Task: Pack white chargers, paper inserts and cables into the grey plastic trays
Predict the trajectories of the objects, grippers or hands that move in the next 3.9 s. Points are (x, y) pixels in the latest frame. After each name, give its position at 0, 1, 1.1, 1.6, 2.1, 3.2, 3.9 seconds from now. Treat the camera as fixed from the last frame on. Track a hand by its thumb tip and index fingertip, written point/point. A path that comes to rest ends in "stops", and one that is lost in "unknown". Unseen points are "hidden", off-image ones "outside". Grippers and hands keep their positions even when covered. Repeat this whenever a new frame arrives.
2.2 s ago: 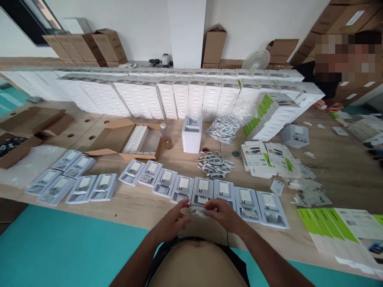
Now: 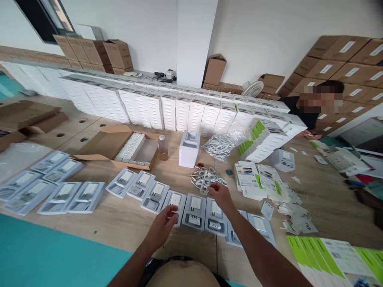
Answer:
coiled white cable: (205, 189) (184, 204) (181, 206) (180, 205) (181, 199) (181, 202) (194, 219)
left hand: (178, 214)/(179, 210) (182, 197)/(180, 210) (182, 198)/(181, 211) (177, 196)/(180, 209) (183, 204)/(179, 195) (179, 201)/(183, 203) (182, 231)/(190, 220)
right hand: (209, 188)/(208, 189) (191, 203)/(192, 204) (189, 203)/(189, 204) (184, 201)/(184, 203) (194, 196)/(189, 193) (186, 203)/(188, 201) (201, 223)/(199, 225)

